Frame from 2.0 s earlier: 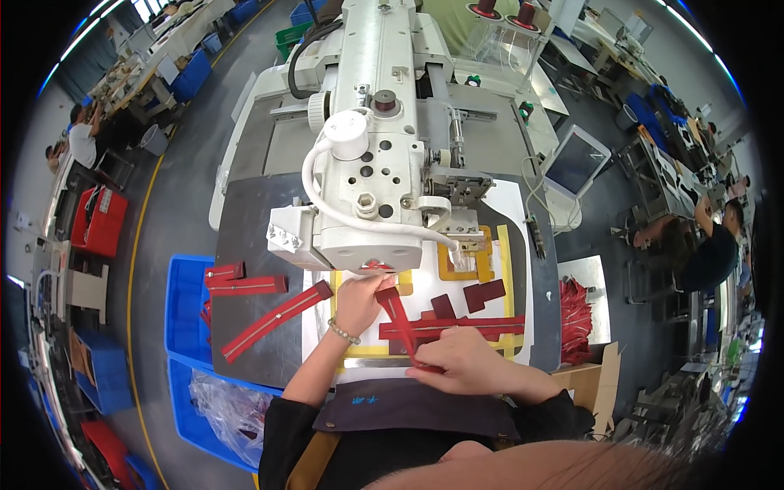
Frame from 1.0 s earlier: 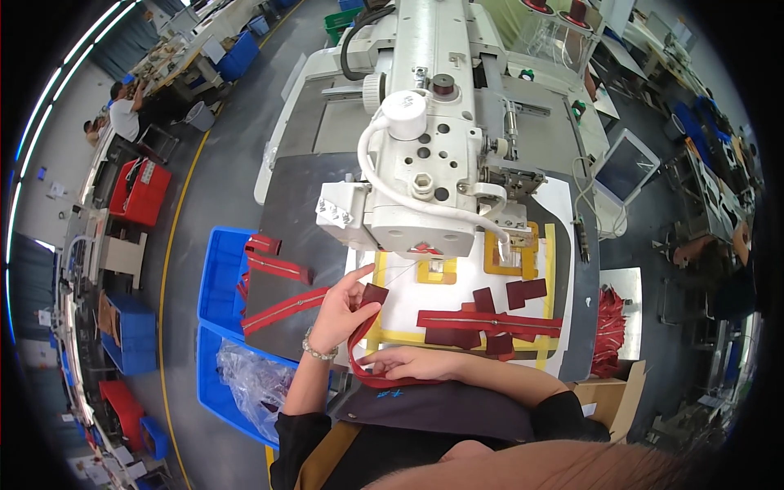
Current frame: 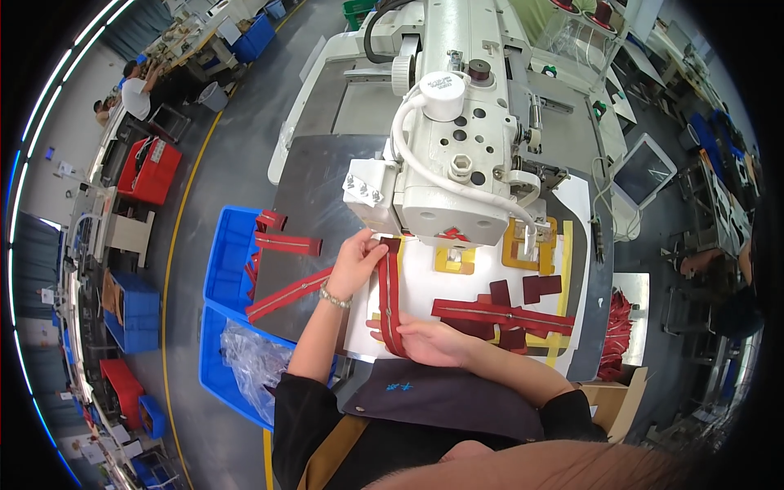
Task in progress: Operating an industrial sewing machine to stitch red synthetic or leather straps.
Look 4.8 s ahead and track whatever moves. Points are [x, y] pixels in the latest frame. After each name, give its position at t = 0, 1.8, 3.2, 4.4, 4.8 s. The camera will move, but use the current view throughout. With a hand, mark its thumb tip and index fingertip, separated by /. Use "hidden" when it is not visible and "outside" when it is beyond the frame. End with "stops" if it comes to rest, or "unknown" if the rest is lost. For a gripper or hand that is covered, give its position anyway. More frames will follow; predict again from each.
red zipper strip with dark end tab: [390, 306] [362, 292] stops
small dark red leather patch: hidden [476, 331] [483, 297] [483, 303] [485, 295]
left hand: [384, 248]/[385, 237] [496, 305]/[501, 279] [473, 313]/[482, 302] [473, 311]/[484, 301] [475, 303]/[488, 290]
right hand: [394, 333]/[375, 317] [468, 350]/[472, 347] [486, 294]/[490, 294] [486, 294]/[489, 296] [495, 286]/[497, 292]

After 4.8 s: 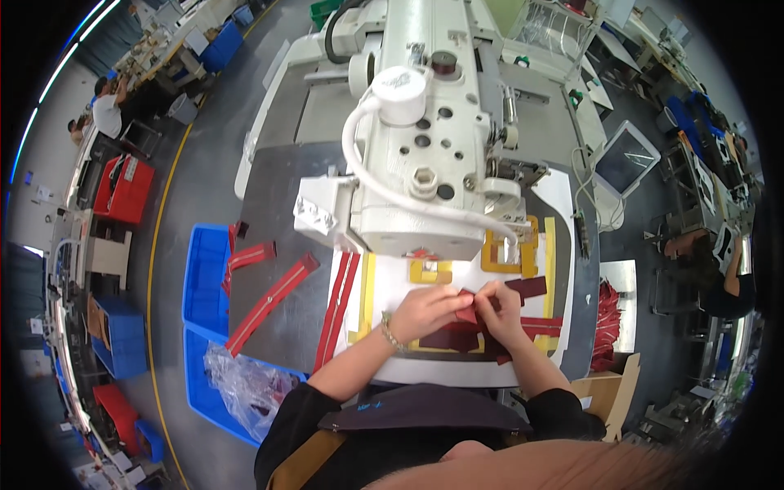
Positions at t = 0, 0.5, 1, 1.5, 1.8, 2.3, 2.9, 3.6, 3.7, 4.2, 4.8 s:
small dark red leather patch: [467, 306] [468, 305] [470, 304] [465, 299] [458, 303] [454, 317] [451, 311] [455, 319] [465, 325] [465, 322] [442, 304]
left hand: [456, 315]/[469, 302] [391, 390]/[382, 373] [439, 389]/[443, 370] [436, 404]/[437, 379] [434, 397]/[437, 377] [421, 393]/[448, 392] [429, 399]/[443, 385] [449, 406]/[455, 400] [443, 416]/[452, 409] [450, 335]/[463, 328] [437, 312]/[435, 307]
right hand: [477, 296]/[479, 301] [478, 297]/[482, 302] [485, 293]/[489, 299] [480, 295]/[483, 299] [472, 296]/[474, 300] [466, 312]/[469, 316] [465, 306]/[469, 311] [471, 313]/[473, 318] [478, 321]/[480, 326] [474, 307]/[478, 313] [452, 307]/[454, 310]

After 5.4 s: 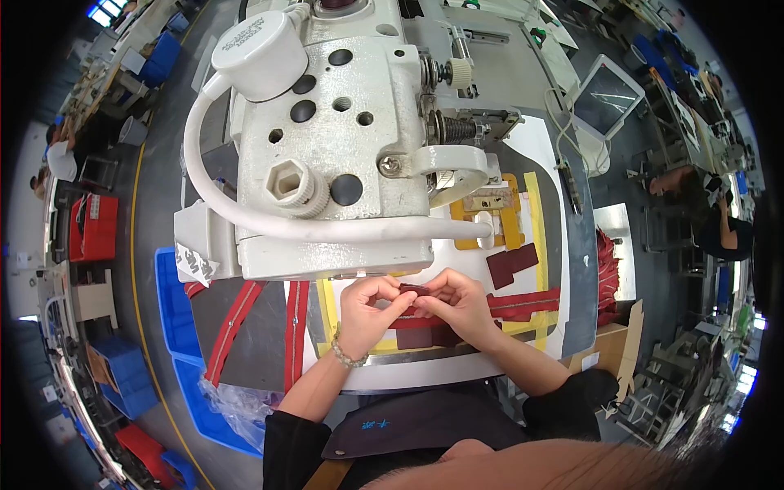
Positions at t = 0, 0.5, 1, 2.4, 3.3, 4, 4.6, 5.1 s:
small dark red leather patch: [412, 292] [413, 295] [414, 298] hidden hidden hidden [393, 251] [393, 251]
left hand: [412, 296]/[401, 301] [409, 296]/[398, 299] [414, 300]/[396, 310] [385, 279]/[387, 260] [380, 282]/[381, 264] [383, 281]/[382, 264] [387, 301]/[389, 292] [420, 306]/[425, 300]
right hand: [421, 300]/[425, 295] [421, 301]/[425, 300] [423, 303]/[426, 301] [395, 245]/[405, 249] [430, 264]/[409, 256] [493, 258]/[480, 238] [602, 313]/[603, 309] [593, 261]/[601, 281]

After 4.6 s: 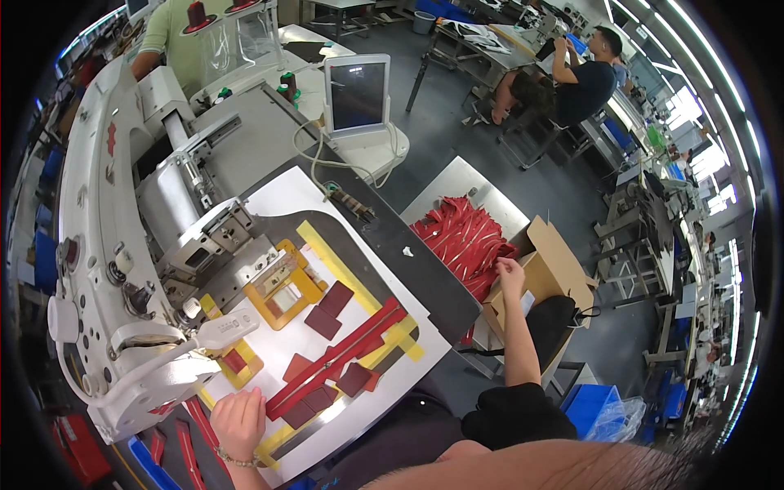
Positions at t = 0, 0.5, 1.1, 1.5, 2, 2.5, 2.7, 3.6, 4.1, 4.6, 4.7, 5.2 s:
bunch of red zipper strips: hidden [477, 248] [473, 242] [493, 256] [271, 392] [258, 380] [243, 389] [232, 394] stops
red zipper strip: hidden hidden hidden hidden hidden [307, 329] [302, 332] [295, 318] [285, 312] [314, 286] [325, 276] [328, 274]
left hand: [262, 399]/[256, 392] [281, 390]/[277, 384] [295, 389]/[290, 383] [334, 391]/[317, 360] [309, 372]/[315, 361] [291, 381]/[277, 375] [279, 377]/[276, 371] [324, 386]/[284, 350] [323, 387]/[279, 353] [299, 393]/[274, 370] [301, 393]/[274, 369] [306, 394]/[281, 372]
right hand: [498, 261]/[498, 256] [459, 227]/[482, 234] [478, 225]/[482, 228] [521, 218]/[498, 206] [359, 304]/[352, 273] [367, 324]/[369, 291] [340, 339]/[325, 314] [288, 315]/[283, 306] [252, 321]/[234, 302] [282, 342]/[264, 343] [291, 341]/[272, 342] [299, 344]/[272, 341]

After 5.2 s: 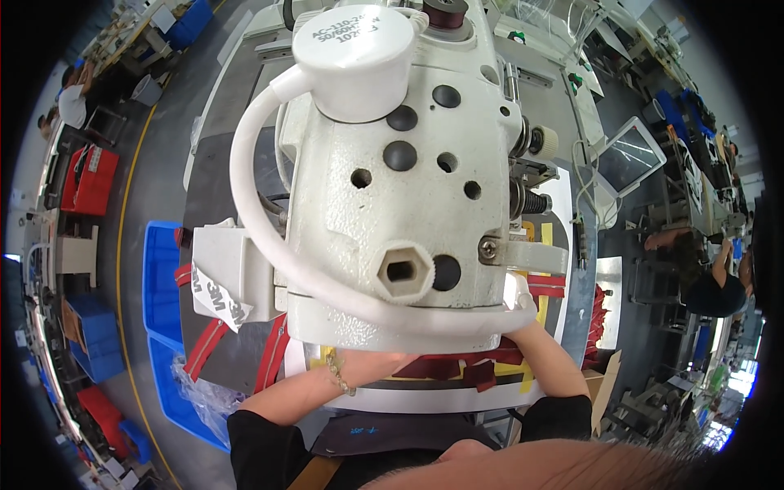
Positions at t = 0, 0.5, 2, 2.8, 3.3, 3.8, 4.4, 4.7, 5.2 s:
red zipper strip: [544, 285] [559, 287] [541, 288] [541, 285] [494, 281] [479, 280] stops
left hand: [419, 349]/[421, 317] [429, 354]/[430, 326] [378, 317]/[383, 299] [381, 306]/[387, 290] [384, 304]/[377, 277] [367, 309]/[359, 281] [382, 302]/[383, 285] [376, 303]/[381, 288] [375, 302]/[383, 285]
right hand: [457, 307]/[444, 288] [456, 307]/[444, 297] [443, 306]/[436, 294] [429, 313]/[424, 296] [423, 310]/[423, 300] [422, 306]/[413, 283] [420, 306]/[411, 282] [421, 307]/[411, 282] [419, 305]/[415, 294]

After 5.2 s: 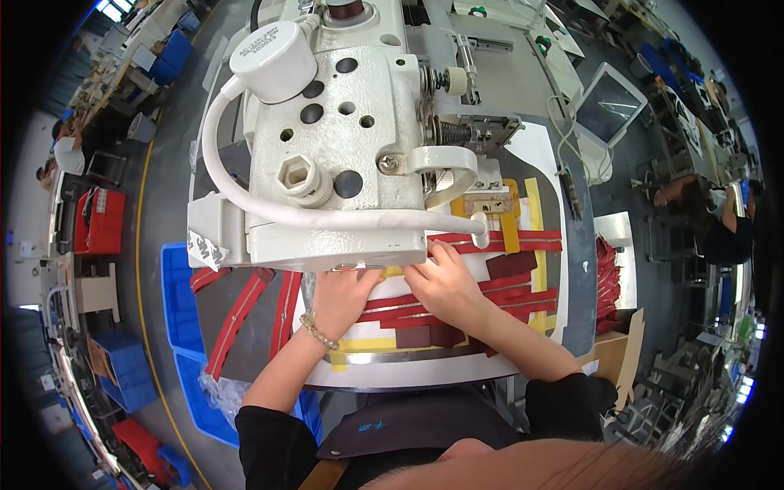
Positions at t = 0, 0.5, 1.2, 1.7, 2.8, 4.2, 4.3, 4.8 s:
red zipper strip: [468, 243] [464, 241] [492, 239] [486, 238] [479, 219] [522, 234] [526, 234] [469, 238]
left hand: [376, 280]/[381, 262] [380, 276]/[377, 268] [373, 278]/[384, 253] [368, 279]/[374, 257] [362, 257]/[358, 232] [384, 279]/[362, 245] [386, 278]/[363, 246] [386, 280]/[370, 248]
right hand: [416, 276]/[410, 265] [417, 274]/[412, 262] [414, 279]/[415, 273] [420, 277]/[411, 261] [419, 261]/[416, 250] [429, 211]/[430, 189] [428, 211]/[430, 188] [429, 238]/[432, 225]

